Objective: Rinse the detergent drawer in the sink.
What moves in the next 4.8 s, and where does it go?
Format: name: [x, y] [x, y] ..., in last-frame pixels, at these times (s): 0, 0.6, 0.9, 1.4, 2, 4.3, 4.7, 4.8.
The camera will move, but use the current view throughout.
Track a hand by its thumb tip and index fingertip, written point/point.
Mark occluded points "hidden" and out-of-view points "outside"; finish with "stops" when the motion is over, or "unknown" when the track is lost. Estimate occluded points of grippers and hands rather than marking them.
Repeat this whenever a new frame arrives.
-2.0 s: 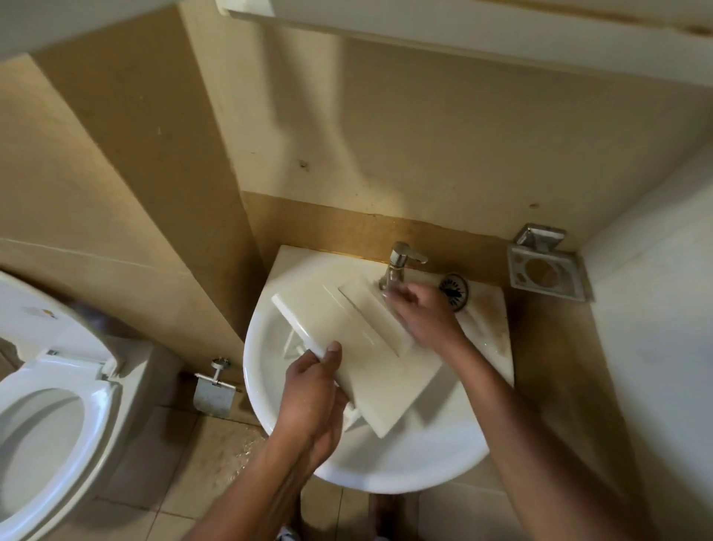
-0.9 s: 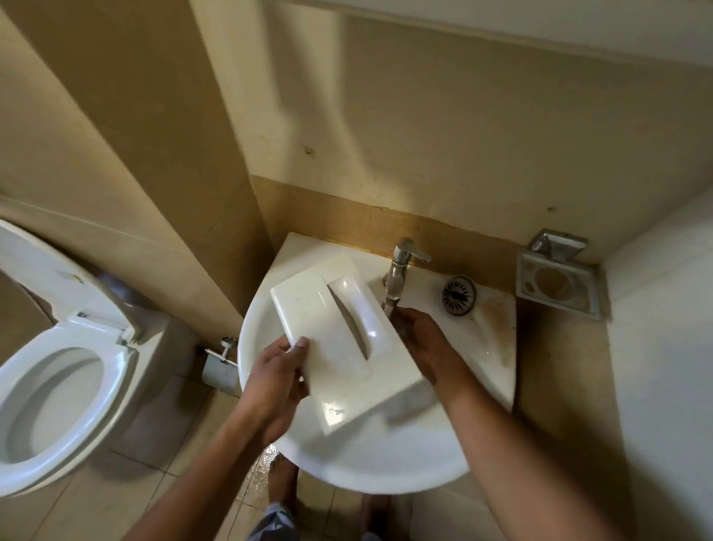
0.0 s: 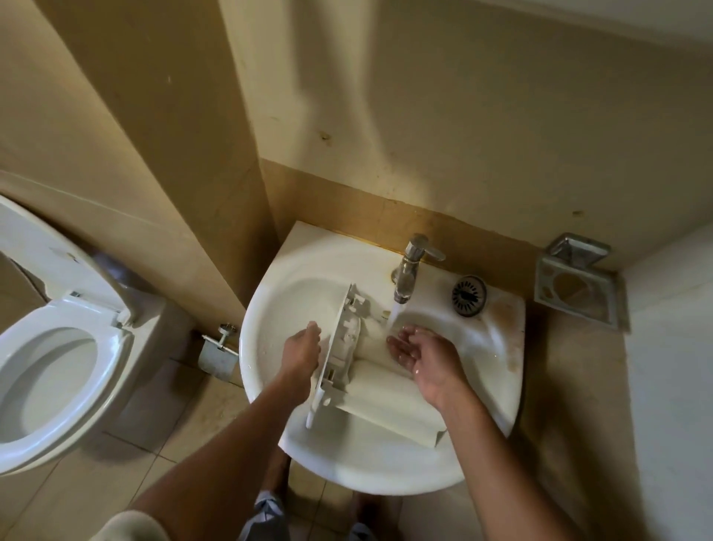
left hand: [315, 324]/[330, 337] [391, 310]/[405, 317] [386, 303]/[397, 302] [368, 352]/[377, 333] [398, 343]/[414, 339] [364, 308]/[374, 295] [376, 319]/[387, 312] [384, 315]/[399, 316]
right hand: [406, 344]/[399, 334] [402, 306]/[390, 310] [402, 303]/[390, 299] [379, 342]/[364, 343] [407, 330]/[401, 332] [376, 307]/[368, 304] [378, 314]/[373, 305] [391, 318]/[390, 314]

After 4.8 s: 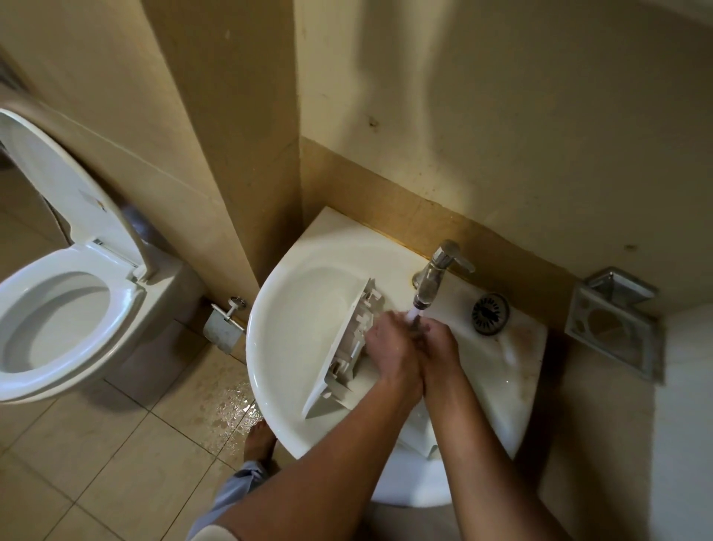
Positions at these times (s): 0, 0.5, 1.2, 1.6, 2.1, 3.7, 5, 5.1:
white detergent drawer with blue insert: [356, 366] [356, 366] [356, 366] [356, 366] [356, 366] [356, 366] [419, 404] [416, 397]
left hand: [402, 318]/[417, 322] [396, 308]/[411, 304] [363, 352]/[379, 345] [393, 394]/[413, 394] [410, 298]/[426, 313] [452, 385]/[457, 394] [382, 360]/[397, 360] [386, 351]/[395, 352]
right hand: [407, 322]/[407, 318] [406, 305]/[396, 302] [355, 356]/[340, 361] [393, 363]/[378, 354] [412, 312]/[402, 307] [448, 394]/[441, 386] [447, 356]/[468, 377] [439, 358]/[462, 372]

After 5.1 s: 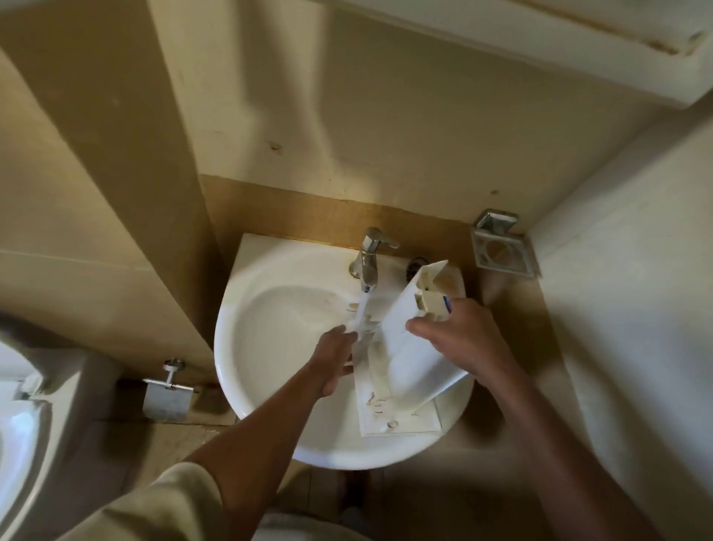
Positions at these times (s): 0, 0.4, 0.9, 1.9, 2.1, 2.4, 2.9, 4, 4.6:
white detergent drawer with blue insert: [405, 359] [382, 335] [376, 323] [365, 328] [364, 322] [380, 340] [401, 342] [378, 322] [381, 334]
left hand: [357, 339]/[363, 337] [331, 343]/[341, 345] [338, 348]/[349, 348] [343, 352]/[341, 364] [348, 357]/[348, 365] [360, 376]/[360, 382] [346, 330]/[347, 326] [340, 336]/[346, 333] [348, 333]/[357, 344]
right hand: [408, 323]/[426, 326] [405, 337]/[402, 311] [439, 340]/[393, 288] [432, 314]/[381, 298] [439, 287]/[396, 253] [383, 315]/[427, 259] [425, 332]/[388, 257] [329, 349]/[395, 284] [396, 368]/[378, 308]

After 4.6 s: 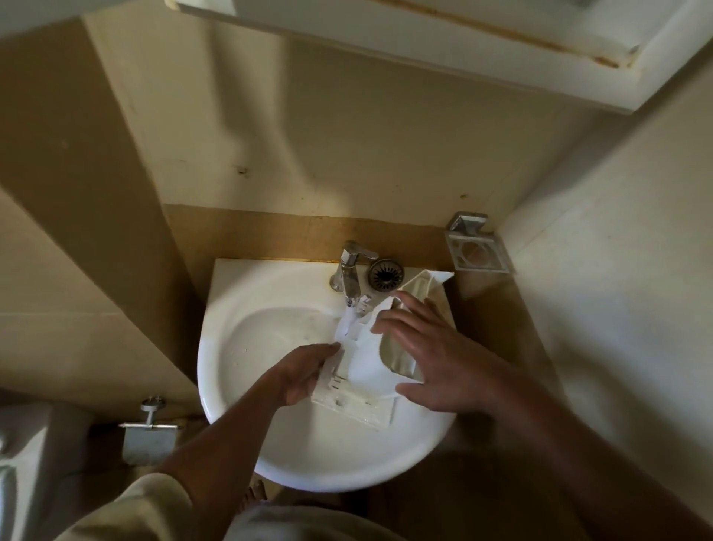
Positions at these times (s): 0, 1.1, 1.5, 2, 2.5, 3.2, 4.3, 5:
white detergent drawer with blue insert: [377, 357] [383, 385] [381, 367] [352, 359] [323, 360] [385, 367] [362, 359] [349, 379]
left hand: [337, 350]/[347, 359] [335, 325]/[350, 325] [306, 327]/[298, 303] [302, 337]/[291, 308] [264, 330]/[250, 331] [316, 342]/[319, 357] [323, 344]/[340, 365] [321, 401]/[325, 382]
right hand: [392, 383]/[367, 325] [409, 419]/[406, 412] [379, 380]/[379, 384] [353, 366]/[356, 375] [311, 383]/[322, 381] [398, 387]/[407, 380] [398, 399]/[369, 353] [409, 462]/[383, 397]

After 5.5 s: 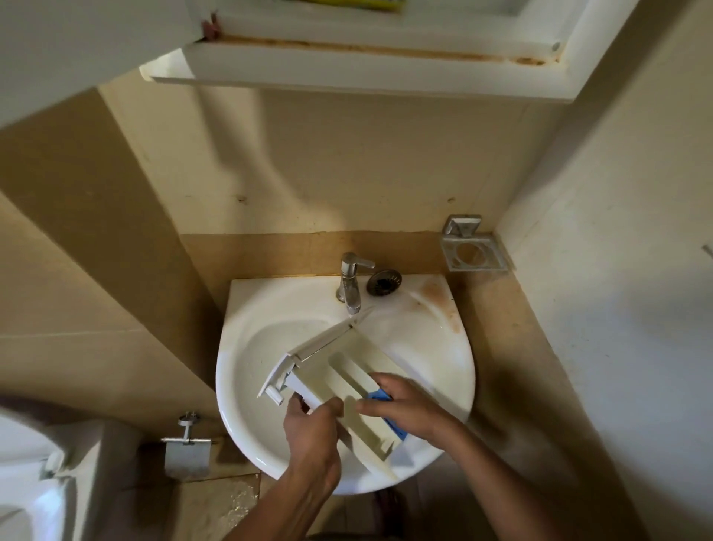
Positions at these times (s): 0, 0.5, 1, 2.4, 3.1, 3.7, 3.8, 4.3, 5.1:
white detergent drawer with blue insert: [340, 390] [315, 365] [345, 360] [360, 379] [369, 374] [366, 376] stops
left hand: [339, 415]/[326, 391] [357, 381]/[331, 381] [349, 381]/[340, 373] [309, 393]/[304, 399] [321, 392]/[323, 393] [321, 399]/[324, 398] [323, 402]/[328, 398] [328, 399]/[329, 395] [326, 408]/[322, 405]
right hand: [356, 410]/[355, 391] [336, 392]/[317, 356] [354, 381]/[333, 349] [380, 339]/[368, 314] [396, 339]/[387, 332] [392, 343]/[393, 343] [391, 342]/[389, 339] [389, 338]/[375, 329] [382, 340]/[368, 337]

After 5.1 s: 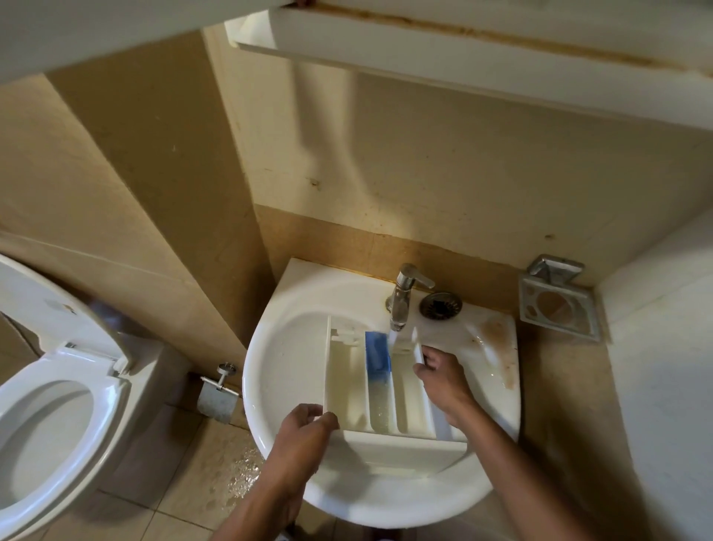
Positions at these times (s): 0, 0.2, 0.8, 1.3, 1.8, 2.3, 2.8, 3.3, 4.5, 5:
white detergent drawer with blue insert: [384, 402] [370, 411] [375, 429] [373, 426] [339, 386] [365, 353] [345, 411] [341, 402] [358, 409] [373, 412]
chrome faucet lever handle: [413, 276] [413, 276] [413, 276] [413, 276] [413, 276] [413, 276] [413, 276] [414, 278] [396, 289] [396, 289]
left hand: [335, 422]/[332, 415] [338, 420]/[329, 433] [338, 418]/[336, 417] [330, 407]/[331, 417] [312, 405]/[298, 383] [336, 402]/[320, 347] [315, 432]/[308, 377] [304, 430]/[303, 376] [303, 400]/[307, 365] [353, 383]/[358, 393]
right hand: [419, 368]/[405, 360] [400, 367]/[389, 366] [412, 398]/[396, 389] [411, 406]/[397, 399] [384, 379]/[368, 351] [403, 346]/[394, 318] [392, 405]/[388, 371] [441, 313]/[445, 280] [378, 409]/[384, 412] [395, 402]/[399, 404]

